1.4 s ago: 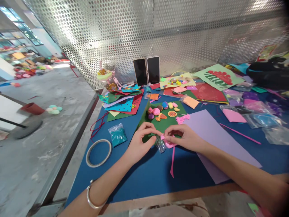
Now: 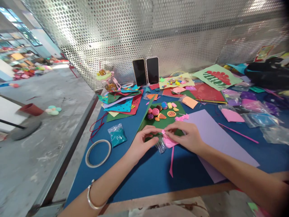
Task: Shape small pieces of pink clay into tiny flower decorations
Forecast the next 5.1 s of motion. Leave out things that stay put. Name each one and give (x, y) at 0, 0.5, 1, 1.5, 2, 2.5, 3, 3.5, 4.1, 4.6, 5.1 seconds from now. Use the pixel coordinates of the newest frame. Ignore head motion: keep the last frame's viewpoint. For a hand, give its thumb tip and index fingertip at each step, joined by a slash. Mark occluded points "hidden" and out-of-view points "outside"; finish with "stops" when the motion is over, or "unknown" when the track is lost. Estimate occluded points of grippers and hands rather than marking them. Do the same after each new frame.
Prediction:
left hand: (160, 139)/(164, 133) (159, 139)/(165, 130) (159, 140)/(163, 127) (154, 145)/(156, 145) (153, 140)/(162, 137) (158, 139)/(160, 138) (158, 137)/(160, 138) (152, 129)/(154, 128) (159, 136)/(162, 133) (154, 138)/(165, 131) (155, 140)/(167, 132)
right hand: (166, 133)/(164, 133) (166, 132)/(165, 132) (166, 131)/(165, 131) (164, 132)/(166, 131) (163, 133)/(165, 133) (163, 135)/(165, 135) (163, 134)/(165, 134) (163, 133)/(165, 133) (164, 140)/(165, 139) stops

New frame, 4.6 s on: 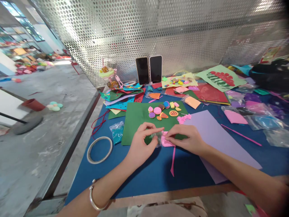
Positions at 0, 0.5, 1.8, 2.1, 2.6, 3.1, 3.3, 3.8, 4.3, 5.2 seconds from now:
clear bag of pink clay: (165, 140) (165, 140) (165, 140) (166, 139) (168, 140) (165, 139) (165, 139) (165, 139) (165, 140) (159, 139)
left hand: (156, 136)/(167, 130) (158, 138)/(170, 131) (160, 139)/(170, 130) (152, 133)/(159, 131) (160, 140)/(164, 136) (158, 137)/(161, 136) (159, 136)/(161, 136) (159, 137)/(163, 136) (160, 136)/(162, 137) (146, 123)/(151, 124)
right hand: (167, 138)/(165, 140) (168, 137)/(166, 139) (168, 137)/(168, 135) (169, 135)/(170, 133) (166, 134)/(168, 134) (167, 136)/(169, 137) (166, 138)/(168, 138) (166, 136)/(168, 136) stops

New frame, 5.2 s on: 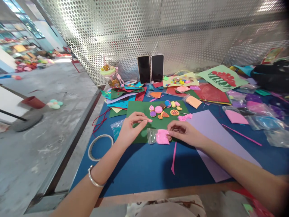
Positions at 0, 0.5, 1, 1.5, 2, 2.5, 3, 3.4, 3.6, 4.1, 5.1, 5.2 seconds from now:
left hand: (148, 121)/(152, 122) (160, 136)/(169, 133) (161, 137)/(170, 133) (160, 135)/(168, 130) (162, 137)/(169, 131) (159, 137)/(167, 124) (149, 136)/(152, 137) (154, 133)/(157, 133) (154, 132)/(157, 132) (152, 125)/(153, 126) (163, 136)/(170, 128) (164, 136)/(171, 128)
right hand: (168, 133)/(169, 134) (169, 135)/(169, 134) (168, 136)/(170, 135) (168, 132)/(165, 126) (168, 131)/(167, 130) (168, 128)/(169, 129) (167, 130)/(168, 130) (166, 132)/(167, 132) (166, 132)/(167, 132) (166, 132)/(167, 131) (169, 130)/(169, 129) (168, 129)/(169, 129)

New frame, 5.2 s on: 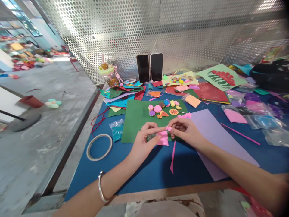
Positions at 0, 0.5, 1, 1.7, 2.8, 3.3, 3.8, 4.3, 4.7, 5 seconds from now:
tiny pink clay flower: (169, 128) (168, 127) (168, 126) (168, 126) (164, 131) (164, 131) (164, 131) (163, 131) (163, 130) (164, 129)
left hand: (162, 136)/(170, 128) (162, 136)/(169, 127) (163, 139)/(166, 123) (157, 135)/(165, 126) (151, 135)/(155, 135) (151, 136)/(160, 134) (156, 137)/(157, 133) (156, 135)/(158, 136) (155, 136)/(156, 137) (152, 126)/(152, 127)

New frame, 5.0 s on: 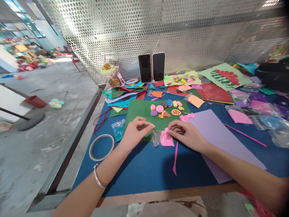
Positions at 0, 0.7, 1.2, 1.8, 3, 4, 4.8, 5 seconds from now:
tiny pink clay flower: (166, 130) (170, 126) (169, 127) (169, 128) (165, 131) (170, 125) stops
left hand: (154, 126)/(154, 127) (165, 139)/(169, 129) (166, 143)/(170, 129) (161, 139)/(166, 127) (159, 137)/(161, 138) (160, 135)/(166, 129) (161, 141)/(169, 129) (161, 141)/(169, 128)

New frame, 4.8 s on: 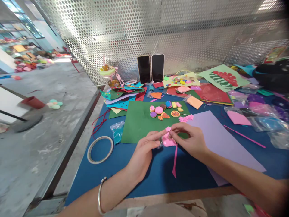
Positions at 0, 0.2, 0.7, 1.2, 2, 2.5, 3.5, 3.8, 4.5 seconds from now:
clear bag of pink clay: (167, 141) (167, 141) (167, 141) (167, 141) (167, 141) (167, 141) (166, 147) (168, 149) (171, 144)
tiny pink clay flower: (168, 129) (168, 129) (169, 130) (170, 127) (164, 113) (155, 77) (159, 128) (159, 130) (154, 77)
left hand: (161, 144)/(168, 131) (161, 144)/(168, 130) (161, 143)/(169, 133) (160, 141)/(166, 132) (138, 132)/(140, 124) (138, 131)/(140, 135) (150, 143)/(153, 143) (156, 142)/(156, 140) (155, 143)/(160, 138)
right hand: (169, 132)/(170, 131) (170, 133)/(170, 132) (169, 133)/(169, 130) (169, 132)/(170, 129) (166, 113)/(165, 114) (155, 77)/(155, 74) (159, 130)/(160, 131) (159, 131)/(159, 131) (152, 77)/(151, 73)

